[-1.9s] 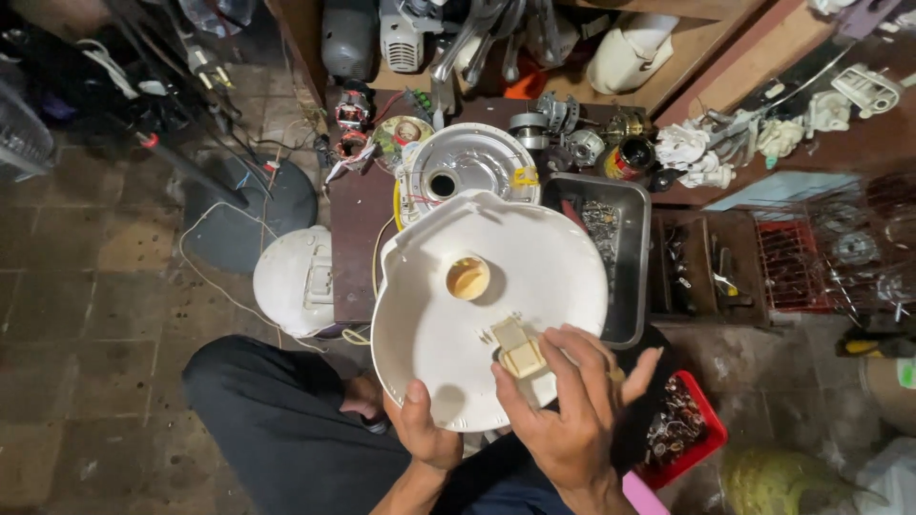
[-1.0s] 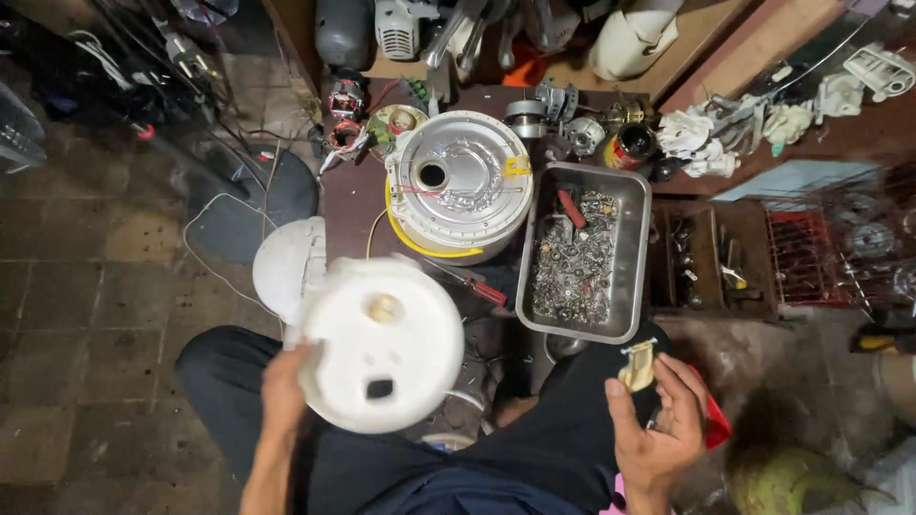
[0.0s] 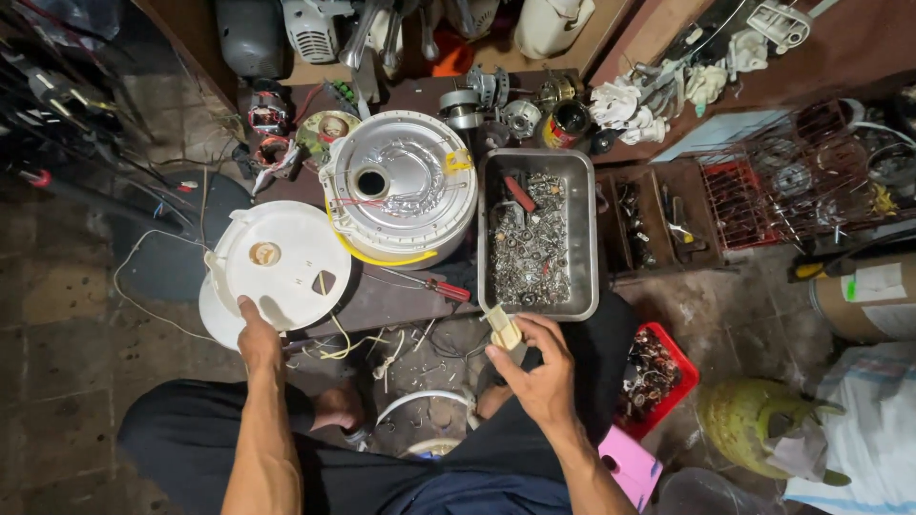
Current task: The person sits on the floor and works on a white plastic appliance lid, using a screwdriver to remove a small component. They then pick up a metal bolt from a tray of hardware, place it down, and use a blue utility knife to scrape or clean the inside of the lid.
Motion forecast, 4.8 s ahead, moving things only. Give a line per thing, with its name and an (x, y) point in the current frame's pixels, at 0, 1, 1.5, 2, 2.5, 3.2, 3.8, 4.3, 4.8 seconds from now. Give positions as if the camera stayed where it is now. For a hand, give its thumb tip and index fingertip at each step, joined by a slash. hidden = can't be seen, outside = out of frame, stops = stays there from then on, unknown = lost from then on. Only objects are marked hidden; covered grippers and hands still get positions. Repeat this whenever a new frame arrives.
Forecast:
small cream plastic latch: (502, 328) (380, 369) (373, 364) (372, 365) (370, 369) (363, 369) (366, 366) (398, 353) (384, 358)
left hand: (241, 299)/(265, 325) (385, 362)/(390, 354) (378, 354)/(385, 346) (378, 355)/(385, 347) (377, 359)/(383, 351) (371, 359)/(377, 351) (374, 357)/(380, 350) (408, 350)/(414, 337) (392, 354)/(398, 343)
right hand: (494, 349)/(511, 323) (535, 265)/(502, 238) (570, 267)/(559, 246) (564, 294)/(534, 283) (539, 268)/(520, 249) (541, 274)/(516, 264) (508, 299)/(509, 294) (505, 300)/(511, 297) (511, 222)/(510, 178)

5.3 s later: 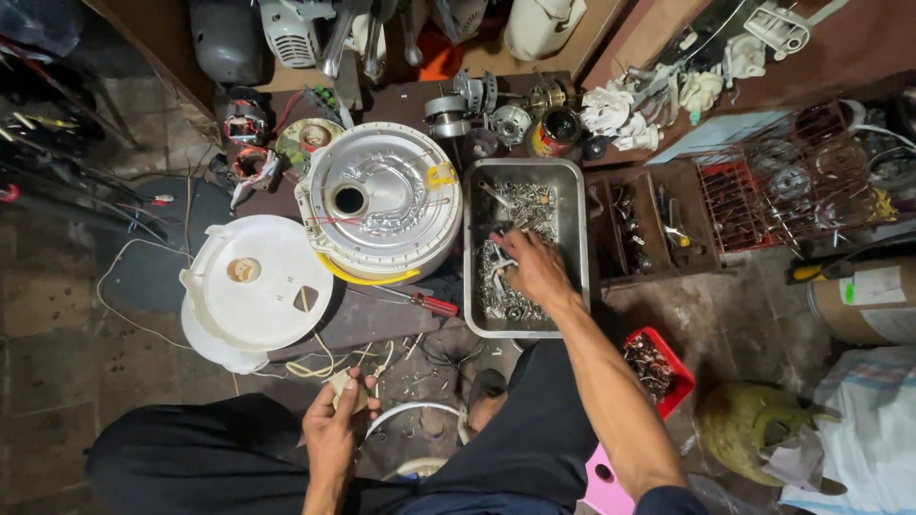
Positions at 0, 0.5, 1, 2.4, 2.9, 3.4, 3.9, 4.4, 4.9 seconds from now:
small cream plastic latch: (345, 389) (343, 388) (338, 388) (344, 386) (351, 379) (445, 343) (432, 359) (434, 378) (434, 383)
small metal bolt: hidden hidden hidden hidden (532, 225) (511, 322) (472, 360) (464, 366) (459, 378)
red-handled small tool: (502, 242) (519, 264) stops
left hand: (355, 382)/(360, 370) (352, 382)/(357, 369) (347, 381)/(354, 369) (353, 381)/(359, 367) (358, 376)/(365, 360) (467, 345)/(473, 329) (471, 363)/(462, 345) (458, 383)/(465, 371) (448, 392)/(463, 375)
right hand: (513, 276)/(502, 251) (535, 288)/(530, 269) (540, 241)/(511, 220) (530, 230)/(513, 238) (533, 216)/(526, 219) (522, 321)/(521, 325) (483, 368)/(482, 357) (475, 369)/(471, 361) (471, 378)/(468, 373)

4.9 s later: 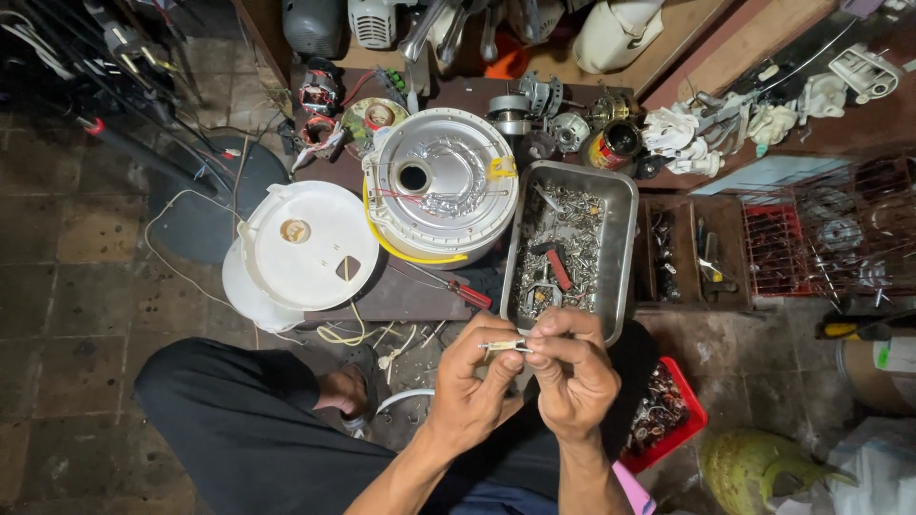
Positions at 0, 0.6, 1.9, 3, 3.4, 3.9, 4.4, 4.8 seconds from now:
small cream plastic latch: (501, 348) (513, 364) (408, 374) (423, 368) (421, 359) (385, 320) (398, 300) (401, 299)
small metal bolt: (522, 349) (533, 362) (578, 300) (552, 293) hidden hidden hidden hidden
left hand: (517, 356)/(527, 346) (536, 376)/(540, 364) (438, 365)/(420, 392) (433, 357)/(438, 365) (431, 355)/(437, 363) (388, 318)/(381, 315) (402, 299)/(390, 300) (405, 303)/(389, 302)
right hand: (534, 350)/(532, 345) (549, 365)/(541, 361) (571, 300)/(574, 288) (548, 298)/(552, 298) (550, 300)/(549, 291) (527, 312)/(540, 307) (593, 330)/(613, 340) (559, 322)/(555, 325)

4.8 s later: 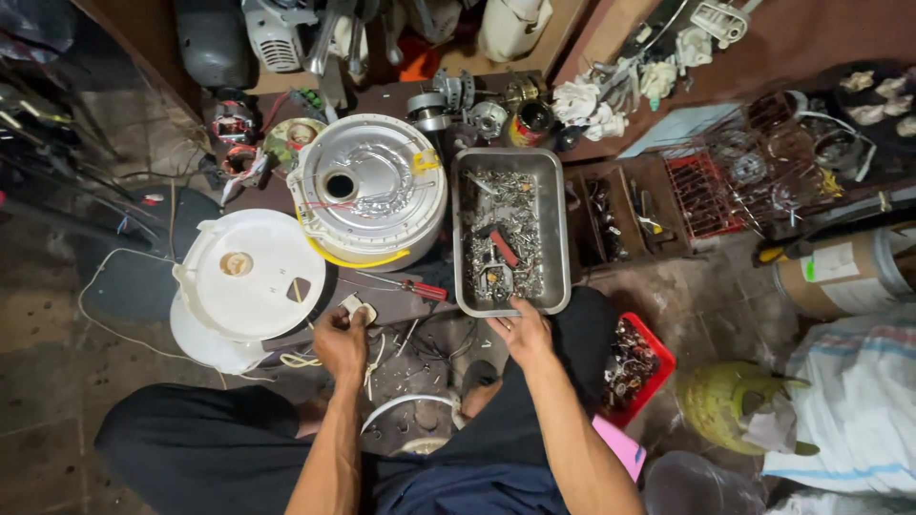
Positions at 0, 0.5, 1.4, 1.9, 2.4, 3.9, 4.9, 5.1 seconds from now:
white plastic appliance lid: (250, 276) (250, 276) (250, 276) (250, 276) (250, 276) (250, 276) (303, 324) (338, 346)
metal tray of hardware: (511, 232) (550, 249) (649, 269) (636, 247) stops
blue utility knife: hidden hidden (511, 201) (511, 201) (511, 201) (498, 191) (381, 296) (404, 295)
left hand: (361, 311)/(346, 314) (368, 315)/(349, 313) (391, 319)/(366, 309) unknown
right hand: (513, 297)/(511, 302) (542, 322)/(543, 327) (634, 308)/(636, 308) (613, 269)/(609, 269) (626, 229)/(617, 209) (508, 198)/(510, 194) (364, 322)/(375, 290) (368, 320)/(380, 307)

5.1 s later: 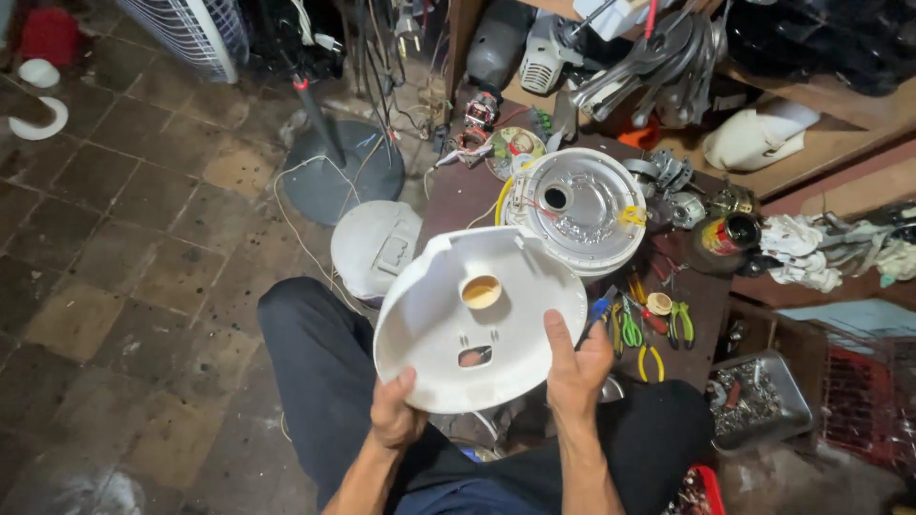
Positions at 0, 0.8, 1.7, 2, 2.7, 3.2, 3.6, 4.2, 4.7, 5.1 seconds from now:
white plastic appliance lid: (479, 320) (493, 324) (492, 325) (491, 322) (491, 319) (472, 308) (474, 309) (484, 297) (497, 289) (489, 288)
blue utility knife: (597, 310) (515, 349) (504, 337) (502, 333) (498, 329) (531, 364) (523, 360) (520, 342) (517, 316) (509, 307)
left hand: (408, 372)/(417, 320) (441, 378)/(446, 337) (435, 373)/(432, 326) (436, 375)/(431, 326) (435, 376)/(436, 340) (421, 360)/(413, 323) (424, 355)/(420, 323) (421, 342)/(419, 303) (426, 339)/(424, 299) (438, 345)/(431, 310)
right hand: (553, 312)/(562, 308) (520, 366)/(516, 334) (492, 348)/(509, 320) (491, 344)/(510, 314) (489, 340)/(507, 312) (527, 344)/(524, 341) (526, 361)/(519, 348) (522, 370)/(524, 323) (513, 338)/(525, 300) (511, 327)/(513, 289)

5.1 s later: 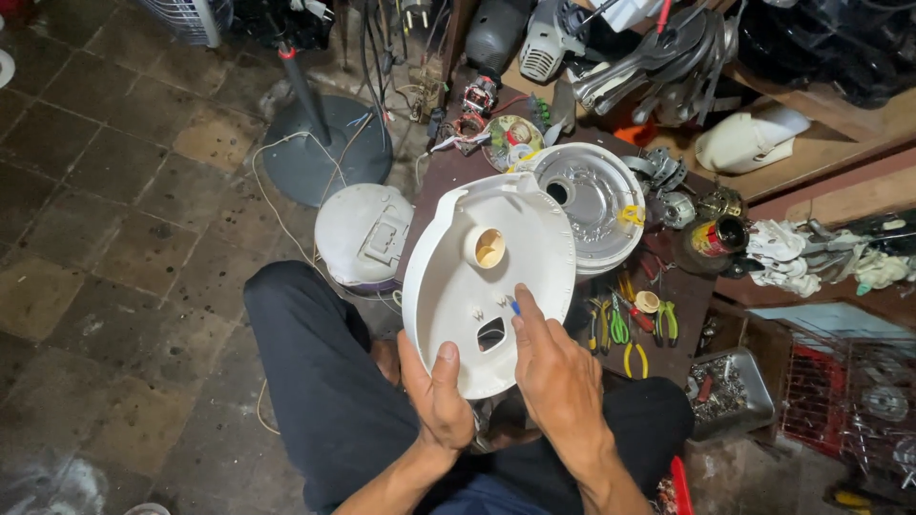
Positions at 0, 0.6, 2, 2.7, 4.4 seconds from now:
blue utility knife: (515, 308) (509, 302) hidden hidden (629, 298)
left hand: (446, 349)/(436, 309) (457, 353)/(447, 323) (461, 363)/(452, 337) (451, 349)/(443, 329) unknown
right hand: (517, 329)/(519, 288) (498, 316)/(521, 301) (497, 330)/(516, 330) (496, 320)/(519, 324) (625, 315)/(629, 311)

